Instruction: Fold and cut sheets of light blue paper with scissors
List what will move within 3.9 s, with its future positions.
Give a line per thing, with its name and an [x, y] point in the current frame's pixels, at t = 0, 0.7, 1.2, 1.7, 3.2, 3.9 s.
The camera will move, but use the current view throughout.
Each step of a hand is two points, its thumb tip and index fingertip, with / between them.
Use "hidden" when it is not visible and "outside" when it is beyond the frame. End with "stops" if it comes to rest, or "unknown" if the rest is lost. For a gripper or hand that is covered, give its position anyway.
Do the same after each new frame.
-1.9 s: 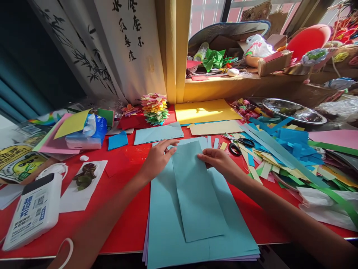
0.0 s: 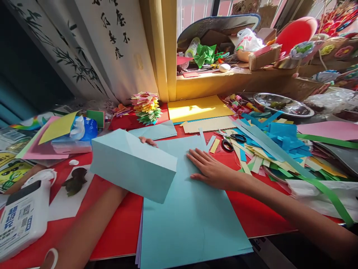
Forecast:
light blue paper sheet: [134, 164] [145, 162] [153, 160] [179, 170] [187, 210] [185, 212]
right hand: [192, 177]/[187, 155] [253, 160]/[242, 160] [192, 248]/[176, 195] [273, 200]/[247, 186] [181, 168]/[182, 172] [180, 164]/[178, 168]

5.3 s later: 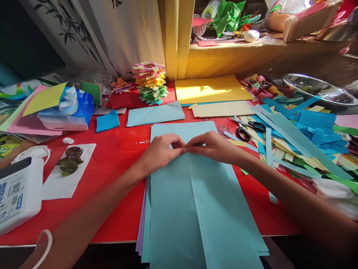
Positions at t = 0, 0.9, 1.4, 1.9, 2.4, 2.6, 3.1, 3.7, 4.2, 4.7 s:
light blue paper sheet: [194, 202] [194, 197] [191, 178] [190, 176] [192, 175] [189, 182] [192, 186] [192, 180] [194, 182] [196, 182]
left hand: [187, 149]/[186, 150] [182, 144]/[180, 147] [168, 131]/[164, 132] [172, 161]/[175, 154] [161, 120]/[168, 123] [161, 128]/[165, 123] [163, 130]/[160, 129] [176, 145]/[171, 138] [168, 142]/[160, 147] [169, 143]/[160, 148]
right hand: [192, 148]/[186, 153] [193, 142]/[190, 148] [185, 147]/[180, 132] [185, 144]/[184, 128] unknown

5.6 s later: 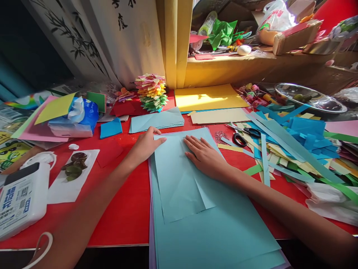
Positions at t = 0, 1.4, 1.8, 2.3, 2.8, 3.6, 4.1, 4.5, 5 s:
left hand: [166, 139]/[161, 135] [166, 148]/[167, 134] [167, 148]/[168, 136] [168, 147]/[169, 134] [168, 148]/[170, 138] [170, 149]/[171, 141] [169, 146]/[168, 135] [170, 152]/[172, 140] [170, 153]/[172, 141]
right hand: [186, 154]/[183, 139] [188, 150]/[185, 138] [189, 149]/[185, 138] [190, 145]/[186, 137] [188, 145]/[184, 136] unknown

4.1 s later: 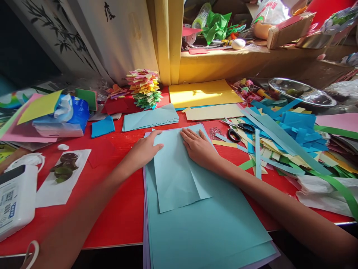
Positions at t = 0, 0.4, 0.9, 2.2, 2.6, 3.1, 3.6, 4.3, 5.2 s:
light blue paper sheet: [183, 168] [184, 168] [185, 167] [184, 160] [184, 160] [184, 160] [184, 160] [184, 159] [182, 153]
left hand: [163, 144]/[162, 133] [164, 150]/[166, 138] [164, 150]/[167, 139] [165, 150]/[165, 138] [166, 150]/[165, 139] [167, 151]/[166, 140] [166, 151]/[166, 139] [168, 152]/[166, 140] [167, 151]/[165, 138]

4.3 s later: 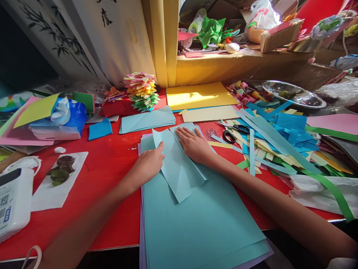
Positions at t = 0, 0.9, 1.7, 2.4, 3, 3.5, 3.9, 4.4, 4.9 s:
light blue paper sheet: [181, 161] [179, 155] [179, 156] [177, 152] [176, 153] [176, 153] [175, 150] stops
left hand: [164, 154]/[163, 142] [163, 153]/[161, 139] [167, 155]/[162, 142] [158, 149]/[160, 140] [163, 155]/[162, 144] [163, 157]/[162, 146] [159, 147]/[164, 142] [161, 157]/[164, 150] [162, 158]/[164, 151]

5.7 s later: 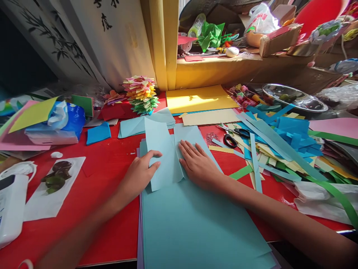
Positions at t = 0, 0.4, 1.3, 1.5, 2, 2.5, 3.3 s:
light blue paper sheet: [175, 152] [175, 151] [175, 153] [175, 155] [190, 151] [187, 146] [186, 148]
light blue half sheet of paper: hidden hidden hidden hidden [143, 144] [208, 121] [200, 175]
left hand: [160, 161]/[162, 157] [160, 164]/[160, 167] [159, 167]/[159, 171] [157, 169]/[157, 172] [145, 175]/[147, 174] [201, 168]/[203, 157] [178, 147]/[176, 136]

